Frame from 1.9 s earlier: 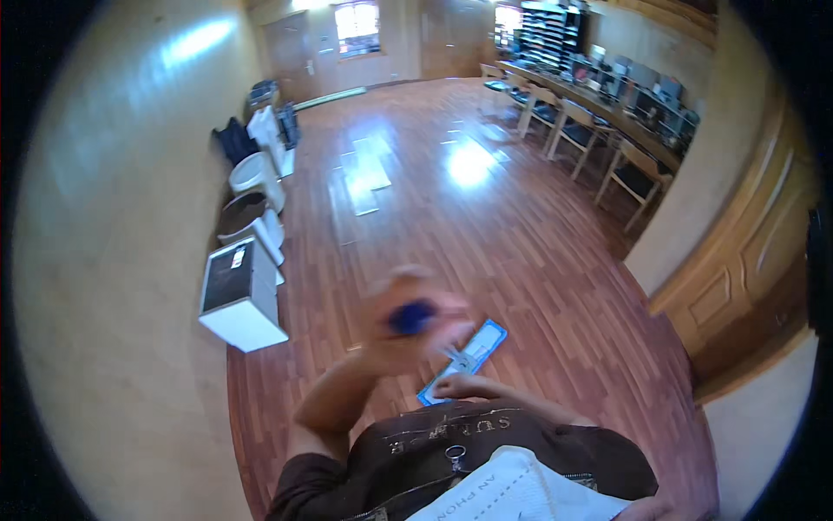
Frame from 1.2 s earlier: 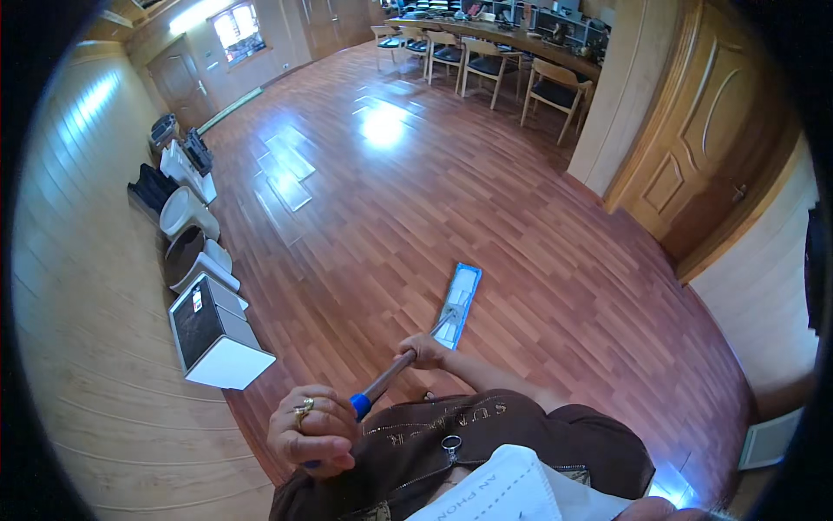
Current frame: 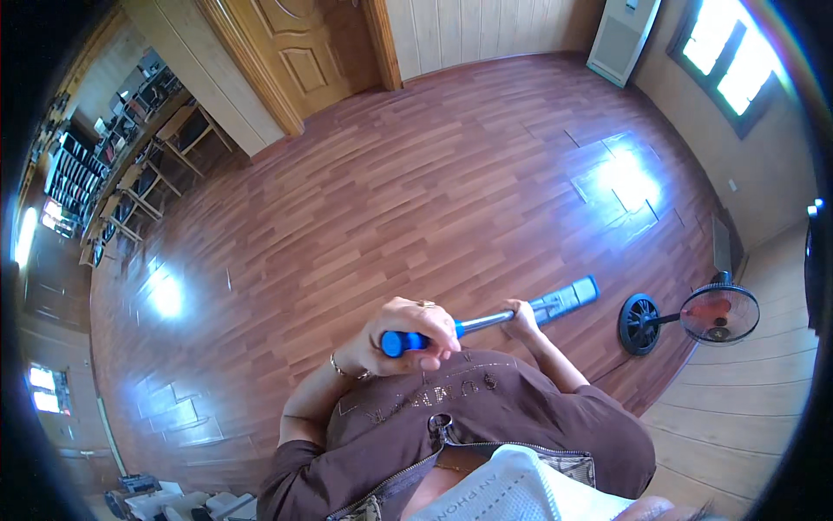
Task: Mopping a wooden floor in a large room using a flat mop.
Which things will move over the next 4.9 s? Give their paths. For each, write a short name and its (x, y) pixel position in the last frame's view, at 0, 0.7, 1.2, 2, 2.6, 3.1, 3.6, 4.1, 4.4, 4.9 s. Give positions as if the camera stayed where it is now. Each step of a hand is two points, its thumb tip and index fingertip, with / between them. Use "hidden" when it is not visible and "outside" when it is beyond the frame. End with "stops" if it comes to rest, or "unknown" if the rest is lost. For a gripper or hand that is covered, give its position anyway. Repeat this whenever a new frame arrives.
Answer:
blue flat mop with metal handle: (541, 309) (495, 247) (328, 259) (297, 322) (498, 222) (565, 271) (471, 217) (277, 256) (253, 280) (253, 279)
left hand: (437, 369)/(449, 352) (448, 354)/(453, 343) (363, 389)/(348, 387) (341, 462)/(309, 460) (433, 353)/(439, 337) (473, 341)/(481, 337) (437, 332)/(444, 321) (391, 353)/(388, 317) (373, 286)/(362, 276) (358, 275)/(353, 277)
right hand: (503, 316)/(503, 314) (468, 278)/(477, 267) (341, 322)/(352, 313) (323, 381)/(322, 372) (449, 277)/(450, 272) (505, 286)/(514, 287) (445, 263)/(460, 249) (343, 293)/(346, 285) (398, 247)/(378, 231) (329, 297)/(348, 288)

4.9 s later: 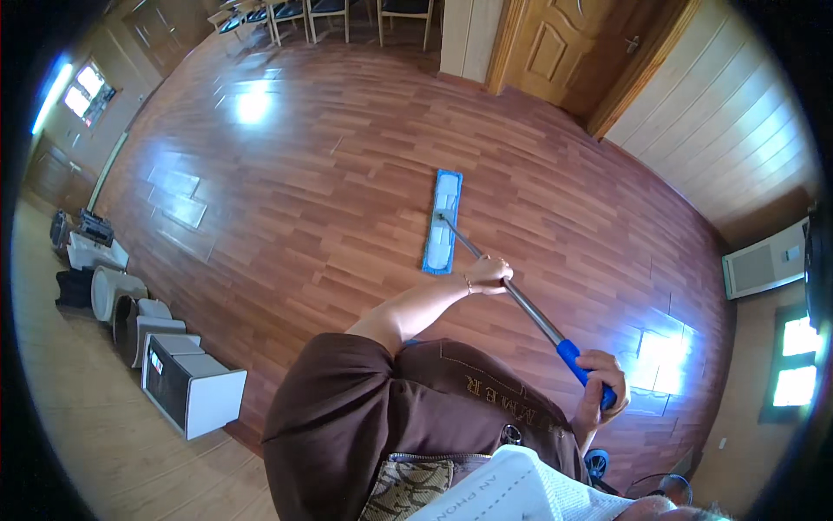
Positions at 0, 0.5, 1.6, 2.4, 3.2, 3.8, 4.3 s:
blue flat mop with metal handle: (442, 219) (356, 259) (320, 238) (392, 205) (284, 174) (253, 228) (220, 220)
left hand: (504, 288)/(499, 285) (452, 288)/(437, 293) (429, 302)/(422, 298) (485, 304)/(475, 300) (360, 205)/(356, 207) (323, 242)/(313, 253) (288, 221)/(284, 231)
right hand: (592, 378)/(593, 373) (570, 360)/(571, 349) (536, 384)/(541, 363) (516, 438)/(534, 417) (419, 175)/(413, 171) (369, 150)/(368, 155) (298, 108)/(303, 117)

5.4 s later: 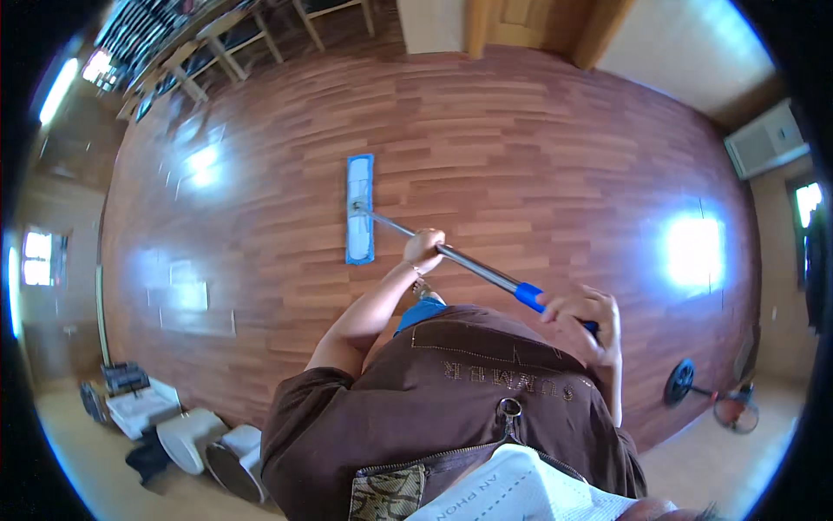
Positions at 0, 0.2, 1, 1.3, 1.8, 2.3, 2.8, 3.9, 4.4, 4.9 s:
blue flat mop with metal handle: (359, 208) (449, 197) (571, 301) (518, 261) (319, 245) (241, 346) (262, 406) (243, 270) (292, 281) (308, 272)
left hand: (447, 247)/(437, 248) (516, 269)/(510, 264) (583, 389)/(584, 381) (562, 327)/(552, 319) (425, 253)/(416, 256) (312, 307)/(312, 313) (316, 352)/(314, 359) (326, 256)/(316, 260) (316, 312)/(321, 304) (201, 412)/(185, 389)
right hand: (559, 328)/(558, 326) (621, 392)/(624, 379) outside (629, 512)/(627, 481) (499, 394)/(499, 369) (333, 365)/(341, 365) (312, 365)/(319, 367) (253, 397)/(254, 384) (258, 423)/(241, 404) (301, 315)/(306, 303)

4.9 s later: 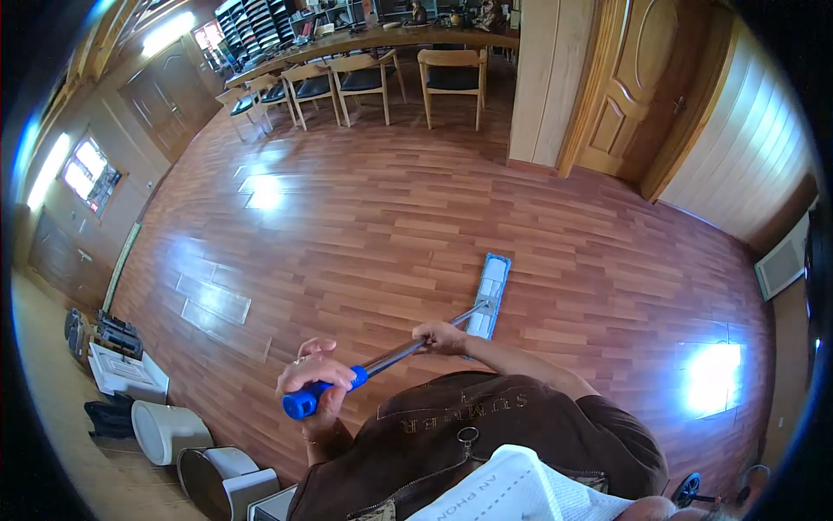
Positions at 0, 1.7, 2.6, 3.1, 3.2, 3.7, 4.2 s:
blue flat mop with metal handle: (484, 303) (668, 372) (660, 309) (700, 309) (699, 298) (664, 219) (607, 184)
left hand: (347, 400)/(327, 367) (660, 329)/(658, 326) (687, 261)/(683, 261) (697, 274)/(697, 266) (695, 277)/(695, 270) (684, 237)/(681, 228) (659, 224)/(655, 218)
right hand: (413, 355)/(422, 345) (632, 357)/(633, 363) (645, 354)/(645, 356) (668, 310)/(672, 311) (669, 309)/(672, 307) (628, 249)/(634, 249) (577, 224)/(583, 226)

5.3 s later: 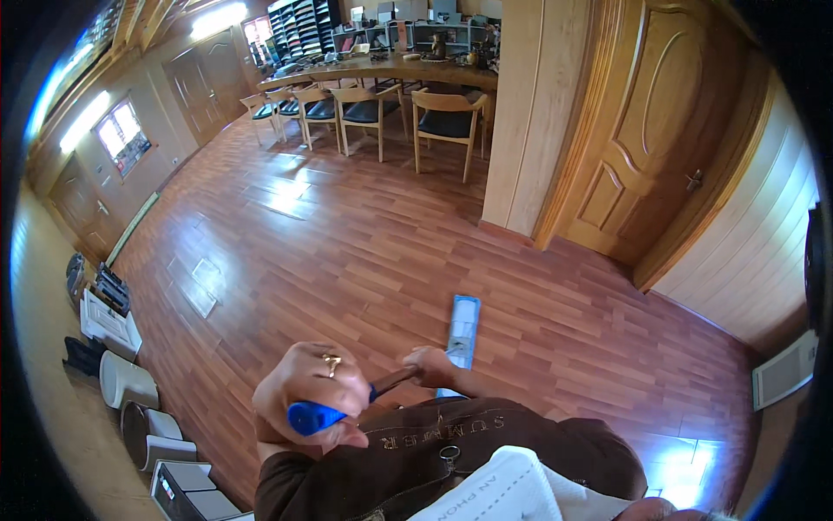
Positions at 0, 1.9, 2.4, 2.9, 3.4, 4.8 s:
blue flat mop with metal handle: (459, 344) (488, 297) (499, 293) (496, 335) (462, 291) (261, 399)
left hand: (372, 443)/(354, 414) (549, 364)/(549, 353) (531, 376)/(557, 337) (567, 430)/(565, 420) (522, 355)/(516, 351) (350, 392)/(344, 400)
right hand: (410, 376)/(414, 370) (520, 345)/(527, 329) (557, 380)/(561, 378) (660, 486)/(654, 483) (554, 400)/(563, 402) (375, 384)/(374, 382)

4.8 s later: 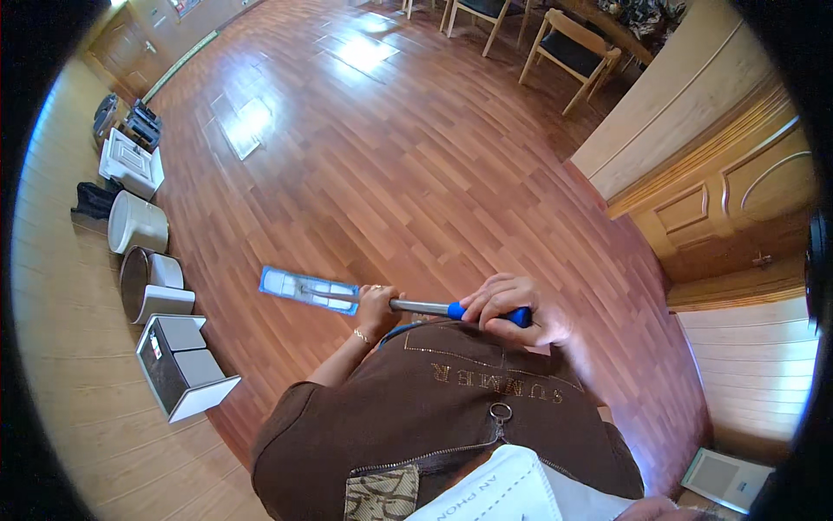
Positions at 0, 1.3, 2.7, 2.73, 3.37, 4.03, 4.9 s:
blue flat mop with metal handle: (308, 290) (552, 163) (373, 90) (370, 92) (347, 123) (500, 95) (554, 131)
left hand: (405, 296)/(395, 303) (574, 279)/(573, 268) (411, 148)/(405, 149) (407, 150)/(403, 151) (404, 165)/(396, 167) (540, 199)/(529, 191) (579, 248)/(579, 245)
right hand: (490, 331)/(489, 328) (622, 348)/(641, 323) (463, 135)/(462, 135) (462, 136)/(461, 135) (475, 119)/(469, 122) (613, 173)/(616, 168) (648, 202)/(659, 216)

